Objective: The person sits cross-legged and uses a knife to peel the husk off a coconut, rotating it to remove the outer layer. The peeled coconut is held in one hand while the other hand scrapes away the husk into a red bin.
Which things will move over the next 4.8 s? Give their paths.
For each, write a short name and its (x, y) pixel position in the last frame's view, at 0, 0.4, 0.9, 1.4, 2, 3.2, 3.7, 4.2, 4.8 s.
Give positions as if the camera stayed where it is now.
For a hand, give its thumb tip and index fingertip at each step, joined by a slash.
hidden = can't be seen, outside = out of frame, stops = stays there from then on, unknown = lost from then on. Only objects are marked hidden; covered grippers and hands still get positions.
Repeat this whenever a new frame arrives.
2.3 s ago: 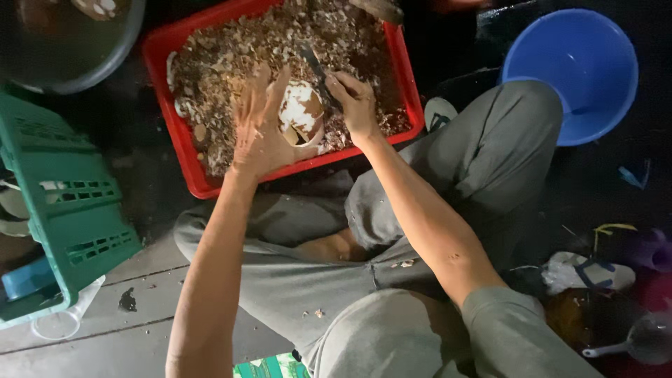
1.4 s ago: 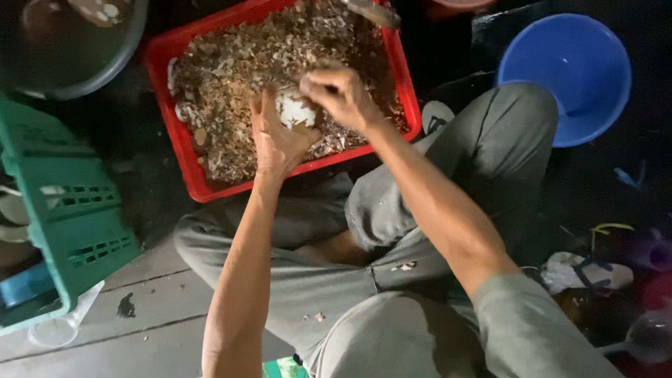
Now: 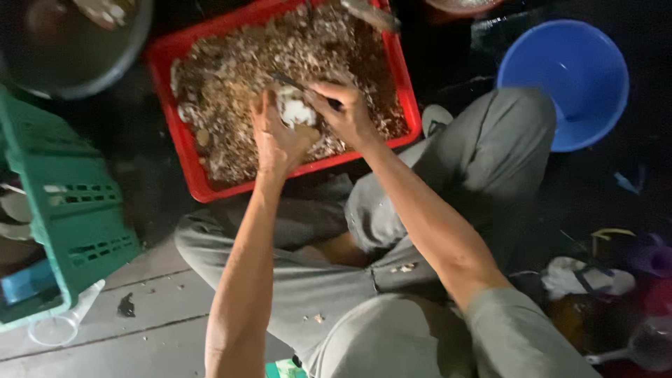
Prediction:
dark peeling knife: (301, 88) (282, 100) (286, 89) (267, 117) (324, 80) (314, 87) (307, 92) (298, 87) (301, 98)
left hand: (309, 125)/(283, 85) (308, 120)/(278, 84) (319, 126)/(287, 89) (317, 124)/(293, 90) (325, 141)/(256, 70) (317, 128)/(286, 84) (312, 145)/(281, 85) (314, 128)/(286, 88) (309, 125)/(287, 93)
right hand: (299, 101)/(296, 95) (303, 105)/(299, 100) (303, 88)/(296, 82) (289, 107)/(288, 104) (332, 84)/(324, 78) (311, 90)/(305, 78) (318, 101)/(308, 96) (299, 98)/(294, 94) (312, 102)/(307, 92)

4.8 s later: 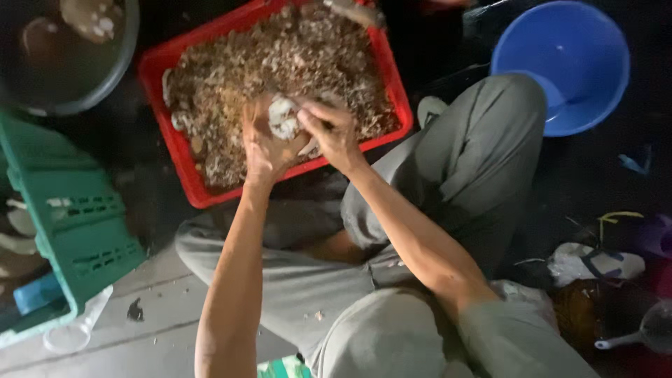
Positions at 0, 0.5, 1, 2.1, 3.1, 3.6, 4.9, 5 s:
partly peeled coconut: (286, 119) (285, 113) (278, 116) (284, 118) (277, 129) (289, 114) (274, 125) (282, 122)
dark peeling knife: (295, 105) (293, 95) (267, 99) (288, 94) (291, 113) (303, 92) (261, 110) (284, 91)
left hand: (303, 132)/(280, 102) (305, 125)/(281, 98) (303, 130)/(280, 105) (297, 125)/(279, 95) (295, 133)/(271, 96) (304, 131)/(278, 91) (306, 130)/(278, 103) (307, 132)/(260, 96)
right hand: (305, 109)/(301, 98) (299, 113)/(297, 105) (288, 119)/(285, 109) (291, 106)/(287, 98) (300, 117)/(295, 104) (311, 105)/(312, 111) (285, 114)/(282, 108) (283, 103)/(280, 98)

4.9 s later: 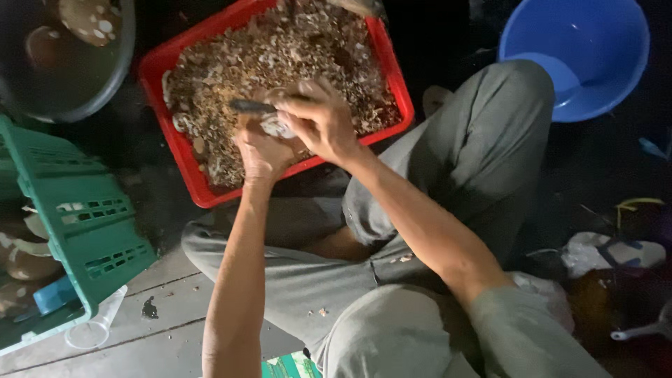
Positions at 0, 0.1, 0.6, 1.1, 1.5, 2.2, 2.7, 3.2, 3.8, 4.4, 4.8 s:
partly peeled coconut: (277, 122) (286, 118) (291, 119) (286, 116) (284, 108) (287, 126) (284, 125) (275, 125) (286, 121) (280, 118) (280, 115)
dark peeling knife: (264, 107) (287, 87) (292, 93) (302, 90) (298, 86) (302, 91) (306, 82) (262, 105) (290, 90) (278, 98) (297, 90)
left hand: (310, 126)/(281, 99) (311, 128)/(262, 92) (312, 124)/(282, 98) (305, 122)/(274, 102) (304, 122)/(265, 87) (304, 150)/(283, 97) (313, 134)/(248, 100) (305, 135)/(265, 97) (308, 138)/(259, 99) (308, 129)/(258, 94) (306, 128)/(246, 89)
right hand: (288, 110)/(286, 104) (285, 99)/(283, 94) (291, 102)/(287, 94) (300, 100)/(294, 91) (306, 110)/(297, 103) (312, 102)/(306, 95) (316, 93)/(311, 86) (284, 113)/(281, 106) (293, 95)/(288, 86) (293, 101)/(289, 93) (305, 97)/(296, 87)

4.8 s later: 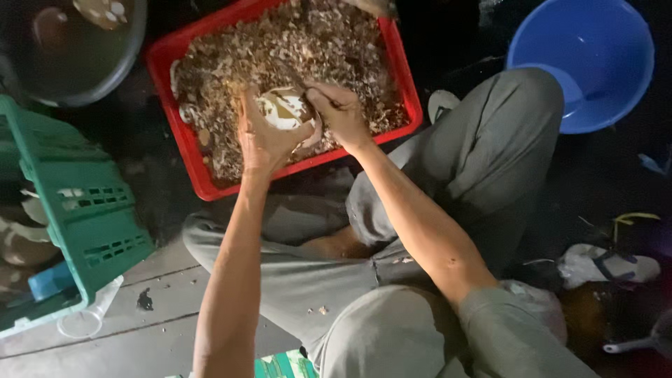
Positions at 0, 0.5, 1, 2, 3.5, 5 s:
dark peeling knife: (302, 87) (302, 85) (282, 93) (298, 83) (296, 82) (312, 71)
left hand: (309, 126)/(251, 84) (305, 140)/(267, 85) (310, 121)/(279, 91) (308, 118)/(250, 88) (306, 114)/(279, 85) (310, 130)/(271, 80)
right hand: (310, 94)/(301, 84) (315, 94)/(307, 85) (290, 106)/(285, 96) (305, 102)/(300, 99) (312, 96)/(306, 84) (325, 80)/(320, 72)

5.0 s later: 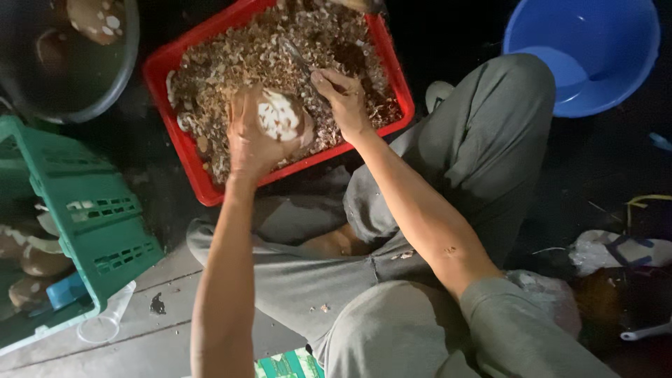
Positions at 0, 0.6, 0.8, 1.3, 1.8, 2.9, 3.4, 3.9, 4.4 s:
dark peeling knife: (304, 69) (269, 74) (264, 96) (281, 93) (296, 84) (290, 92) (292, 84) (256, 108) (291, 84)
left hand: (305, 130)/(262, 82) (303, 123)/(267, 84) (304, 122)/(269, 92) (307, 121)/(272, 88) (304, 145)/(267, 79) (313, 133)/(246, 93) (310, 148)/(263, 96) (305, 121)/(266, 98) (310, 128)/(248, 99)
right hand: (318, 78)/(312, 71) (279, 94)/(276, 85) (283, 93)/(277, 85) (294, 97)/(289, 89) (308, 90)/(299, 83) (298, 95)/(290, 92) (304, 96)/(295, 85) (266, 114)/(269, 104) (282, 97)/(280, 94)

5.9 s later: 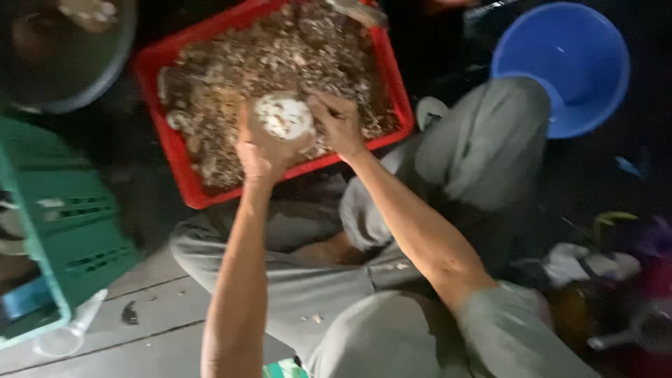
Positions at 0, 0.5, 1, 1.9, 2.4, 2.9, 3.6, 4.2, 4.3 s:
dark peeling knife: (306, 93) (303, 94) (318, 81) (294, 88) (298, 96) (273, 88) (312, 87) (279, 85) (292, 83)
left hand: (309, 131)/(257, 98) (302, 128)/(270, 95) (304, 138)/(254, 88) (307, 129)/(249, 92) (307, 134)/(250, 97) (309, 135)/(258, 88) (306, 131)/(269, 82) (303, 119)/(265, 86) (302, 120)/(258, 78)
right hand: (308, 104)/(305, 99) (315, 97)/(309, 89) (326, 89)/(320, 80) (292, 99)/(290, 85) (303, 103)/(299, 107) (275, 101)/(276, 98) (313, 80)/(307, 80) (292, 94)/(286, 84) (290, 93)/(286, 83)

